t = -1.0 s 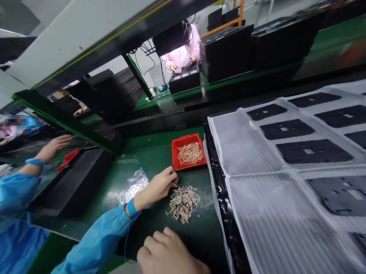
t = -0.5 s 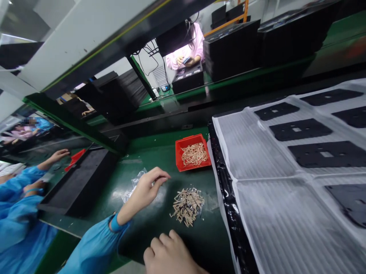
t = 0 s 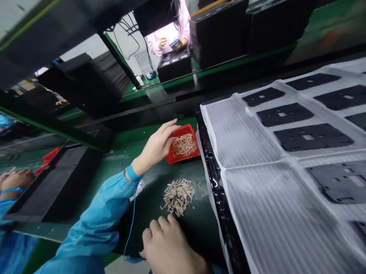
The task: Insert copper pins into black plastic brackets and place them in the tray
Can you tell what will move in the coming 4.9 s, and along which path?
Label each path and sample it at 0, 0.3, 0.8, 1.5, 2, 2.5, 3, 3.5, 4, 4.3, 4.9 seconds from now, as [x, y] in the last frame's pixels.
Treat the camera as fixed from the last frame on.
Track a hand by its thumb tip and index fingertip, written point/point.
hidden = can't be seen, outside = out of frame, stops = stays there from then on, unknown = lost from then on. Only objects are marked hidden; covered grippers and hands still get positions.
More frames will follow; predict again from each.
thin black contact strip with tan backing: hidden hidden hidden hidden [174, 191] [155, 193] [153, 210] [155, 213] [155, 213] [158, 207] [152, 216]
left hand: [177, 138]/[181, 130] [169, 178]/[172, 177] [184, 191]/[183, 192] [171, 183]/[179, 186] [172, 182]/[181, 185] [147, 193]/[157, 184] [146, 215]/[152, 196] [150, 216]/[156, 198] [150, 212]/[158, 197] [141, 213]/[156, 204] [135, 216]/[149, 209]
right hand: [144, 245]/[147, 239] [135, 261]/[141, 254] [140, 254]/[144, 247] [143, 252]/[146, 246] [140, 251]/[144, 247] [150, 217]/[144, 222] [150, 212]/[143, 228] [152, 216]/[147, 231] [154, 214]/[148, 231] [156, 211]/[147, 225] [150, 222]/[141, 227]

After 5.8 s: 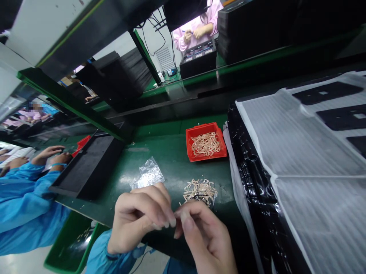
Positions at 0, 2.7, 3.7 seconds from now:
thin black contact strip with tan backing: [176, 216] [178, 213] [171, 207]
left hand: [162, 219]/[164, 229] [165, 203]/[183, 198] [158, 197]/[169, 208]
right hand: [186, 213]/[176, 226] [186, 222]/[179, 221] [178, 218]/[168, 220]

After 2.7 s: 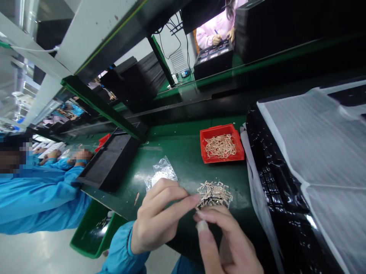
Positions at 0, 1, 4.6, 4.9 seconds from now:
thin black contact strip with tan backing: [196, 211] [187, 205] [208, 187] hidden
small black plastic bracket: hidden hidden [164, 191] [181, 196]
left hand: [183, 200]/[201, 197] [175, 194]/[185, 206] [170, 196]/[166, 186] [181, 197]/[186, 189]
right hand: [203, 221]/[198, 219] [194, 217]/[184, 217] [214, 188]/[205, 185] [194, 198]/[194, 202]

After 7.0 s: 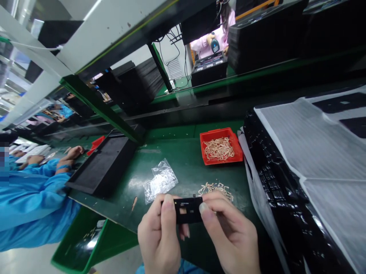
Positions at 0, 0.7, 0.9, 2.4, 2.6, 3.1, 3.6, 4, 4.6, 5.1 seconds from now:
small black plastic bracket: [188, 210] [183, 216] [180, 219] [196, 228] [197, 226] [221, 256] outside outside [195, 263] [203, 260]
left hand: [170, 196]/[182, 208] [182, 194]/[181, 219] [185, 201]/[181, 220] [194, 223]/[196, 234] [199, 225]/[199, 233] [224, 259]/[225, 255] unknown
right hand: [203, 206]/[200, 219] [204, 217]/[199, 230] [200, 222]/[196, 233] [210, 219]/[207, 235] [212, 219]/[208, 233] [250, 260]/[232, 264] outside outside [212, 265]/[205, 270] [218, 260]/[208, 261]

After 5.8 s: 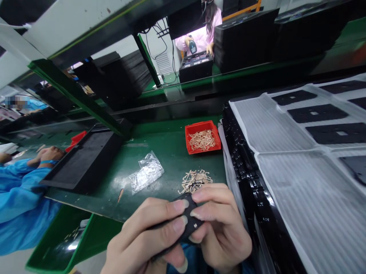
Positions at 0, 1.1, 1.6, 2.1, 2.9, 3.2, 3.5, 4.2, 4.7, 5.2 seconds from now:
small black plastic bracket: [180, 223] [188, 222] [189, 211] [164, 182] hidden hidden hidden hidden hidden hidden
left hand: [195, 230]/[193, 217] [196, 229]/[202, 221] [176, 215]/[182, 218] [141, 177]/[148, 186] [177, 116]/[172, 111] [182, 164]/[180, 161] [189, 175]/[187, 171] [167, 174]/[170, 176] [170, 187]/[168, 189] [173, 187]/[171, 190]
right hand: [199, 224]/[193, 217] [210, 204]/[202, 220] [213, 197]/[207, 216] [203, 196]/[198, 187] [156, 203]/[163, 210] [146, 254]/[157, 259] [152, 253]/[161, 247] [173, 190]/[167, 198] [181, 194]/[169, 204] [181, 194]/[168, 204]

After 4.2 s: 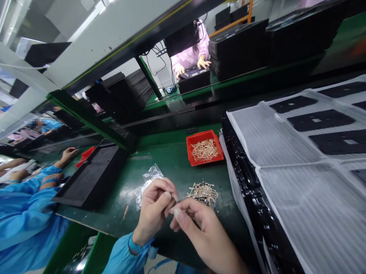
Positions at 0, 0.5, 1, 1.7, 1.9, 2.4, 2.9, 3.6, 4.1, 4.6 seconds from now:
thin black contact strip with copper tips: [173, 204] [176, 210] [176, 212] [178, 210] [179, 209] [181, 208] [174, 208] [180, 205] [118, 203] hidden
left hand: [169, 191]/[172, 193] [171, 206]/[170, 209] [174, 207]/[173, 210] [177, 205]/[175, 206] [177, 204]/[175, 206] [177, 201]/[176, 205] [174, 211]/[181, 197] [176, 197]/[184, 201] [96, 203]/[118, 172] [127, 239]/[126, 145]
right hand: [174, 209]/[170, 218] [181, 216]/[171, 226] [182, 216]/[169, 226] [184, 214]/[170, 223] [185, 214]/[170, 223] [188, 213]/[172, 223] [187, 215]/[174, 226] [183, 210]/[173, 223] [186, 207]/[173, 205] [178, 179]/[178, 177]

